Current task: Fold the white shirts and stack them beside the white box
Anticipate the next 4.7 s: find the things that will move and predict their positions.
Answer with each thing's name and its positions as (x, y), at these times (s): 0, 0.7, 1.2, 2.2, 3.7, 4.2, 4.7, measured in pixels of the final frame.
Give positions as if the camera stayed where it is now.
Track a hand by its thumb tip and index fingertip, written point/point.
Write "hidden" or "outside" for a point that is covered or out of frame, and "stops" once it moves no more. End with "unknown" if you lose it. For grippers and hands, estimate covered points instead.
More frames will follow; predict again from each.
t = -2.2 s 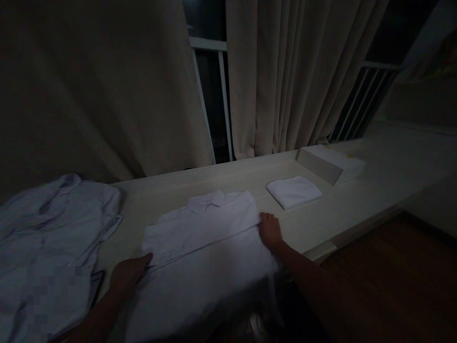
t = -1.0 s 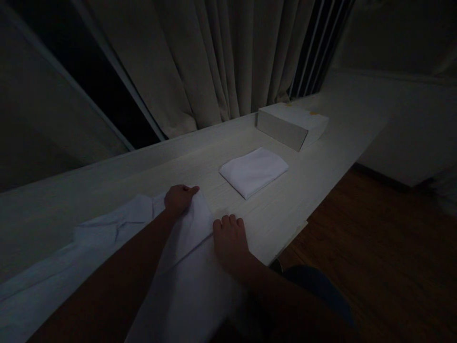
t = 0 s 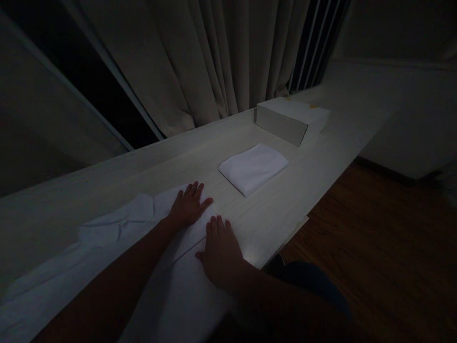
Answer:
white collared shirt: (146, 291) (146, 302) (136, 315) stops
left hand: (211, 201)/(203, 185) (208, 192)/(199, 177) (81, 321)/(59, 301) outside (46, 305)/(17, 293) (43, 310)/(19, 291) (50, 291)/(29, 274)
right hand: (196, 253)/(208, 224) (212, 247)/(216, 240) (179, 258)/(186, 229) (161, 231)/(175, 209) (182, 212)/(194, 193) (165, 216)/(174, 197) unknown

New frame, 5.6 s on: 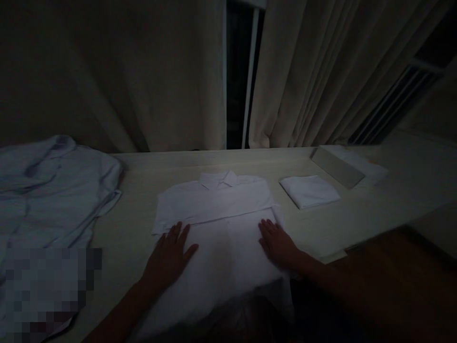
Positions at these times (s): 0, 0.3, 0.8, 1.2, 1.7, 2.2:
white collared shirt: (221, 243) (232, 248) (220, 258) (243, 245) (256, 243) (252, 267)
left hand: (195, 247)/(189, 227) (194, 247)/(188, 227) (245, 240)/(242, 223) (280, 218)/(283, 208) (294, 219)/(288, 204) (268, 280)/(258, 263)
right hand: (263, 238)/(260, 224) (300, 236)/(298, 224) (304, 290)/(304, 282) (336, 316)/(327, 313) outside outside

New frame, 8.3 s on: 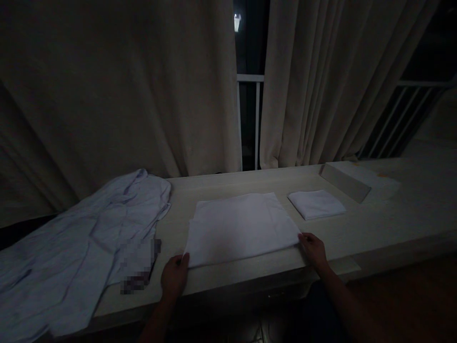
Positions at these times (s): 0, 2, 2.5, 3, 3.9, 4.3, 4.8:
left hand: (189, 253)/(187, 258) (195, 235)/(188, 241) unknown
right hand: (301, 234)/(300, 236) (290, 233)/(288, 228) (277, 230)/(277, 229) (276, 229)/(274, 224) (293, 244)/(300, 233) (302, 241)/(304, 234) (257, 250)/(255, 237)

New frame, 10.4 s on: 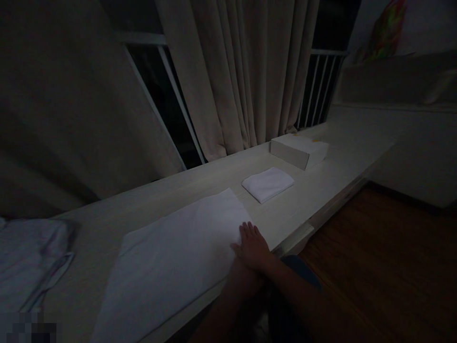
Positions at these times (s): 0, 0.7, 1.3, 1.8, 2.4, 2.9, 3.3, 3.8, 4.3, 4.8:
left hand: (269, 268)/(270, 246) (263, 274)/(265, 245) (263, 280)/(263, 244) (255, 280)/(259, 254) (203, 294)/(205, 267) (201, 295)/(202, 266) (202, 295)/(203, 265) (200, 287)/(199, 262) (184, 289)/(174, 270) (145, 315)/(118, 308)
right hand: (233, 245)/(241, 227) (219, 205)/(228, 195) (216, 198)/(225, 189) (227, 248)/(233, 232) (184, 241)/(193, 225) (176, 225)/(185, 210) (153, 245)/(157, 231) (138, 307)/(139, 281) (229, 248)/(229, 230) (229, 249)/(230, 230)

